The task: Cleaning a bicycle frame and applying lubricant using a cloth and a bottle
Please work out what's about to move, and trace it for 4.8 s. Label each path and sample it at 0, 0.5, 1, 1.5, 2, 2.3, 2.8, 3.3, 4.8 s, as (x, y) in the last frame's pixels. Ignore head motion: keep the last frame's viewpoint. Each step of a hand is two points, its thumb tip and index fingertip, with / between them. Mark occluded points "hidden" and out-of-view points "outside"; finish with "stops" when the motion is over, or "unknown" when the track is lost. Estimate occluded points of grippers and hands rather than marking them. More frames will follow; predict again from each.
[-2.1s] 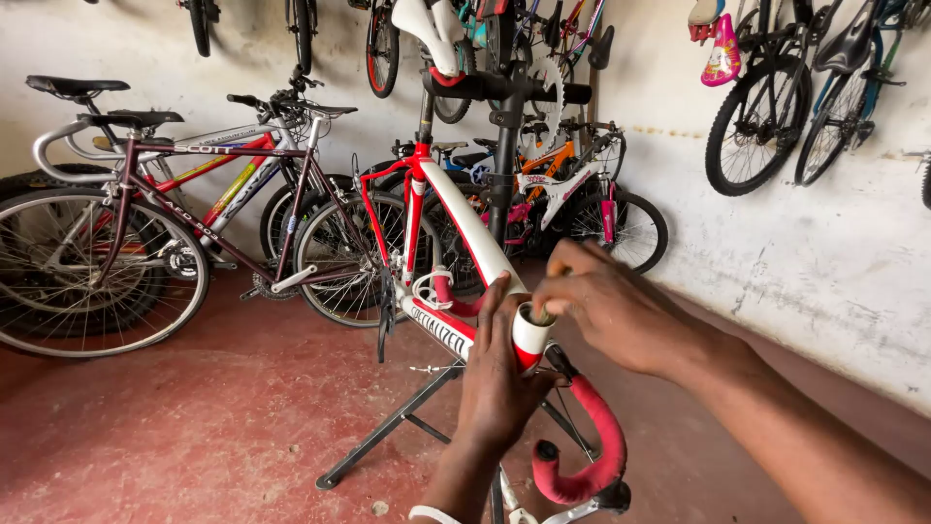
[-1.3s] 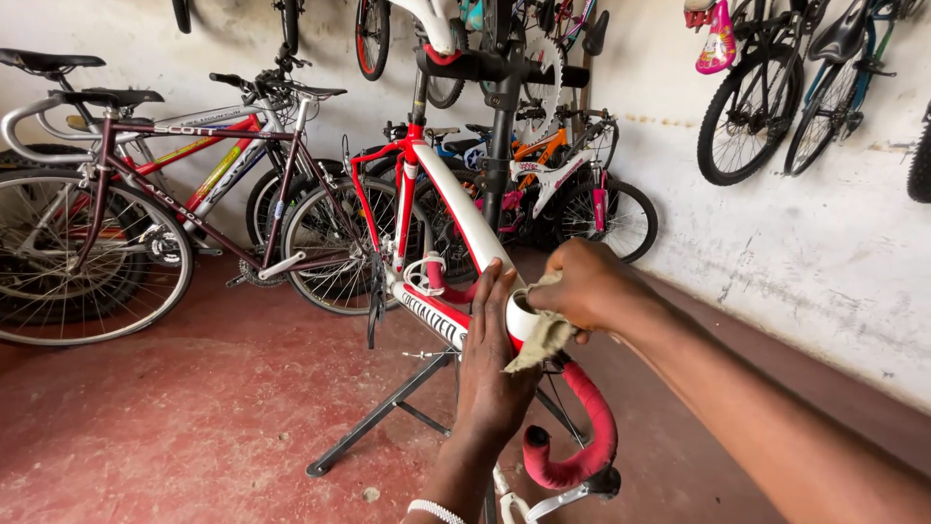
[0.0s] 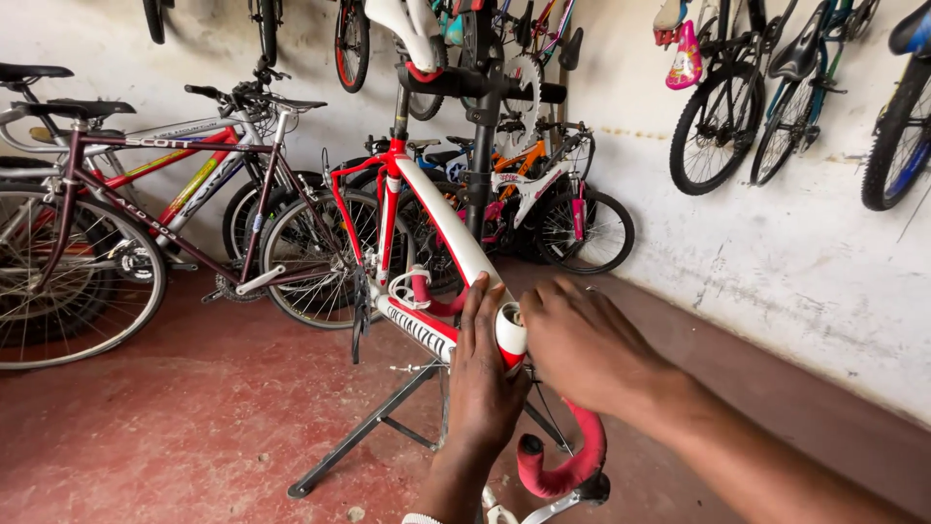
olive-beige cloth rag: (518, 317) (523, 345) (527, 343) (563, 310) (559, 348) outside outside hidden outside
clear plastic bottle with black cap: hidden hidden hidden outside outside outside outside outside (340, 447)
red and white Specialized bicycle frame: (445, 272) (442, 267) (439, 268) (469, 284) (469, 302) stops
left hand: (529, 365)/(498, 289) (532, 350)/(494, 283) (509, 360)/(488, 281) (422, 437)/(425, 434) (392, 454)/(398, 462) (374, 482)/(384, 496) (365, 504)/(371, 507) (357, 512)/(366, 522) (360, 401)/(346, 424)
right hand: (553, 335)/(542, 319) (537, 292)/(537, 296) (511, 332)/(517, 306) (560, 284)/(563, 257) (568, 321)/(575, 278) (397, 523)/(398, 482) outside/(412, 511) outside (443, 519)/outside

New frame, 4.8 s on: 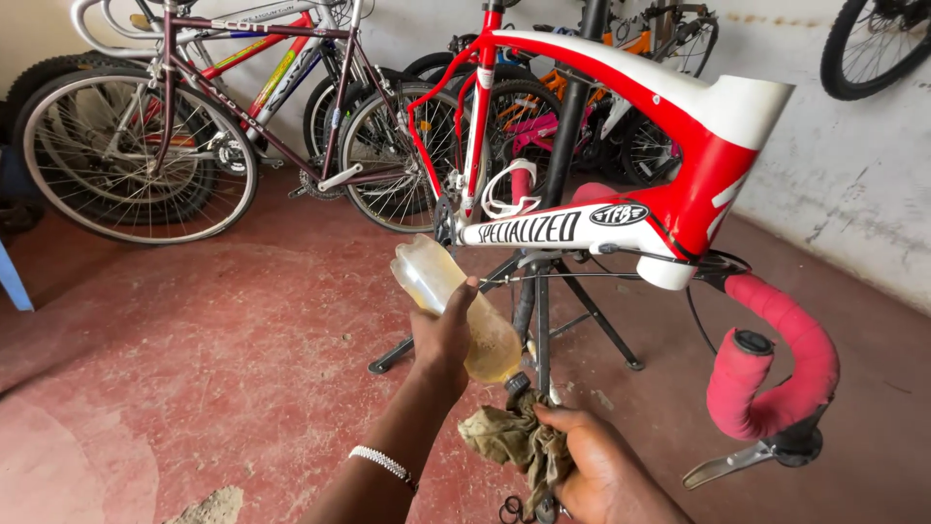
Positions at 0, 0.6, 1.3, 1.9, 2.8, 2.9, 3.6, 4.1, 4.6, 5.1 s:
olive-beige cloth rag: (521, 440) (528, 440) (532, 423) (517, 444) (510, 480) (521, 460) (572, 406) (625, 325) stops
clear plastic bottle with black cap: (460, 314) (467, 310) (482, 387) (483, 418) (524, 454) (524, 454) (524, 454) (524, 454) (524, 454) hidden
red and white Specialized bicycle frame: (604, 167) (604, 167) (604, 167) (604, 167) (604, 167) (604, 167) (604, 167) (601, 140) stops
left hand: (466, 283)/(444, 309) (474, 275)/(450, 299) (466, 354)/(479, 388) (463, 412)/(469, 435) (492, 421)/(487, 437) (500, 393)/(501, 403) (593, 325)/(582, 333) (920, 34)/outside (868, 64)/(773, 67) (834, 88)/(758, 96)
right hand: (545, 411)/(529, 415) (547, 412)/(528, 412) (538, 381)/(529, 387) (520, 410)/(515, 412) (514, 429)/(516, 442) (527, 406)/(519, 418) (594, 368)/(582, 368) (682, 293)/(663, 270) (676, 288)/(651, 276) (685, 285)/(667, 267)

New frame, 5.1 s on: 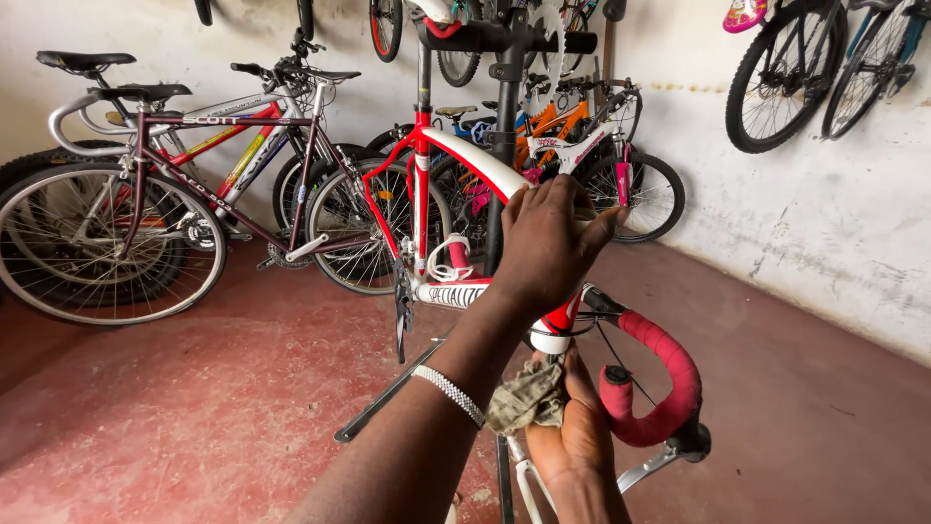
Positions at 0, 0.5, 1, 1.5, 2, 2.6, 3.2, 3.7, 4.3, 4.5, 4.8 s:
olive-beige cloth rag: (527, 397) (531, 390) (525, 390) (526, 404) (521, 390) (525, 389) (515, 390) (511, 395) (516, 403) (507, 398) (504, 401)
left hand: (619, 218)/(581, 217) (617, 217)/(578, 220) (612, 212)/(578, 214) (607, 217)/(577, 223) (609, 222)/(582, 219) (609, 218)/(581, 213) (606, 216)/(577, 218) (601, 218)/(573, 217) (596, 216)/(571, 224) stops
right hand: (566, 356)/(555, 340) (566, 349)/(563, 338) (556, 353)/(562, 338) (540, 357)/(522, 346) (554, 355)/(542, 344) (572, 343)/(536, 328) (540, 357)/(531, 345) (530, 348)/(517, 340) (531, 358)/(513, 357) (529, 340)/(520, 341) (524, 332)/(530, 328)

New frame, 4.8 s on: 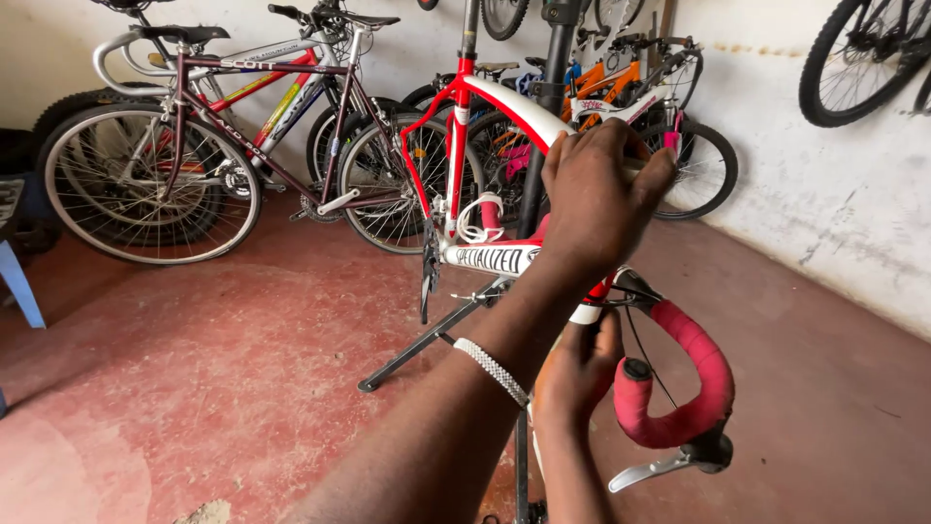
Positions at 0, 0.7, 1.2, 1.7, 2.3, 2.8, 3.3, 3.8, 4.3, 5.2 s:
olive-beige cloth rag: (543, 364) (535, 371) (537, 360) (559, 372) (500, 449) (691, 244) (620, 255) (629, 265) (606, 185) (612, 291)
red and white Specialized bicycle frame: (521, 201) (518, 199) (520, 194) (517, 201) (517, 182) (531, 165) (510, 172) (516, 174) (517, 177) (509, 175)
left hand: (674, 158)/(642, 168) (656, 168)/(629, 167) (653, 168)/(632, 165) (654, 179)/(629, 183) (632, 219)/(616, 182) (594, 253)/(551, 159) (582, 271)/(541, 166) (588, 259)/(539, 169) (583, 265)/(545, 171) (602, 240)/(540, 172)
right hand: (571, 295)/(577, 291) (563, 328)/(569, 317) (567, 326)/(554, 310) (549, 325)/(551, 290) (510, 398)/(497, 399) (678, 213)/(683, 202) (592, 219)/(615, 219) (598, 211)/(607, 213) (632, 207)/(609, 195) (602, 224)/(609, 223)

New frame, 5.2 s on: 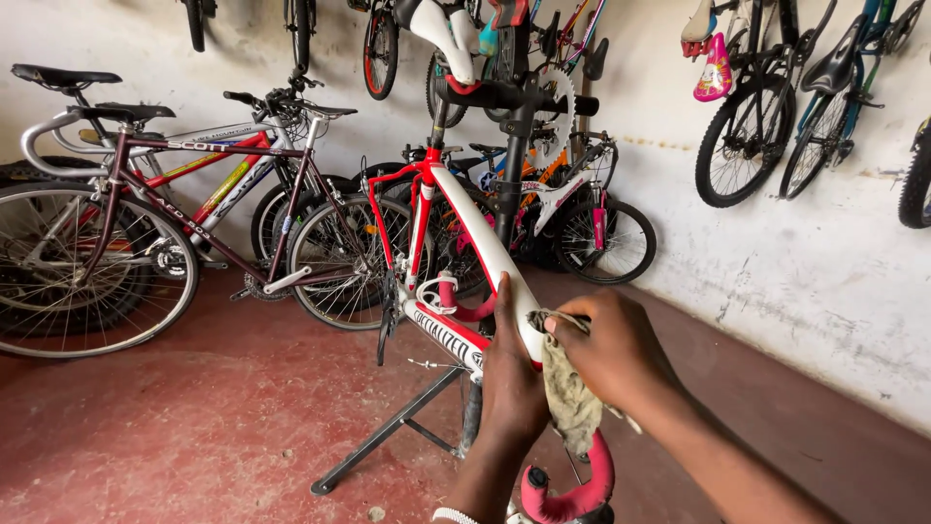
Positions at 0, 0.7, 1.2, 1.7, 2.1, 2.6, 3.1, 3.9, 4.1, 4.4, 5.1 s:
olive-beige cloth rag: (572, 390) (584, 386) (561, 387) (523, 358) (592, 329) (556, 387) (573, 392) (599, 488) outside outside outside
left hand: (559, 343)/(500, 281) (563, 362)/(506, 283) (555, 360)/(499, 280) (553, 356)/(484, 297) (544, 376)/(487, 295) (548, 375)/(488, 291) (533, 374)/(496, 287) (563, 367)/(538, 314) (564, 363)/(524, 321) (578, 360)/(523, 319) (577, 353)/(533, 313)
right hand: (558, 329)/(563, 325) (559, 332)/(545, 329) (554, 358)/(547, 331) (526, 284)/(531, 286) (658, 256)/(641, 279) (554, 377)/(553, 358) (594, 355)/(579, 348) (644, 427)/(605, 420) (603, 467)/(586, 429) outside outside

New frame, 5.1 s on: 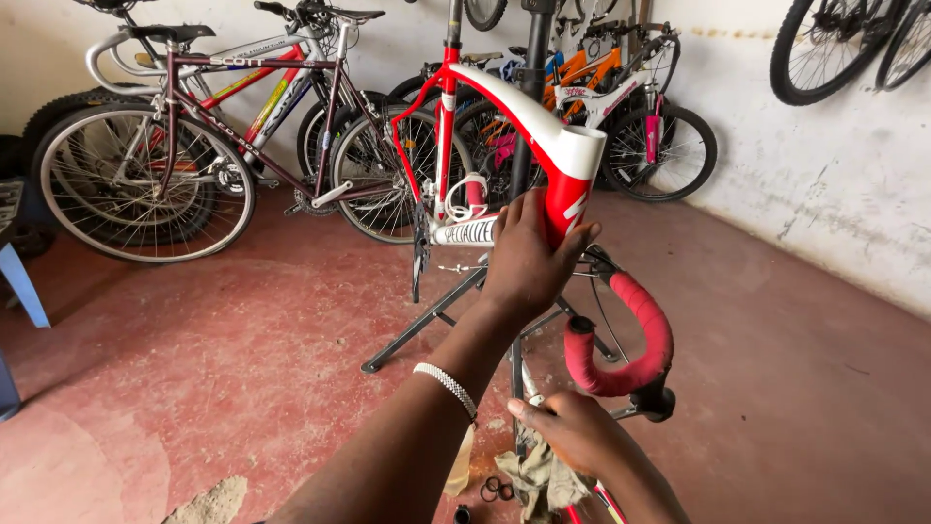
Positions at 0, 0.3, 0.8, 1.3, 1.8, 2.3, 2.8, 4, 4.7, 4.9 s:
olive-beige cloth rag: (543, 477) (539, 482) (539, 476) (495, 521) outside outside (406, 511) (396, 442) (386, 451) (379, 443)
red and white Specialized bicycle frame: (503, 175) (504, 190) (501, 188) (465, 248) stops
small black headset ring: hidden outside outside outside outside outside (417, 462) (438, 495) hidden hidden
left hand: (592, 232)/(550, 196) (593, 245)/(551, 201) (570, 251)/(527, 200) (447, 369)/(435, 358) (417, 407)/(420, 402) (415, 393)/(417, 394) (408, 383)/(395, 392) (408, 388)/(418, 395) (389, 369)/(397, 386) (390, 370)/(397, 376)
right hand: (517, 409)/(558, 443) (517, 408)/(550, 437) (521, 416)/(541, 432) (468, 460)/(495, 478) outside outside (434, 464)/(428, 471) (444, 451)/(432, 468) outside/(474, 492) unknown

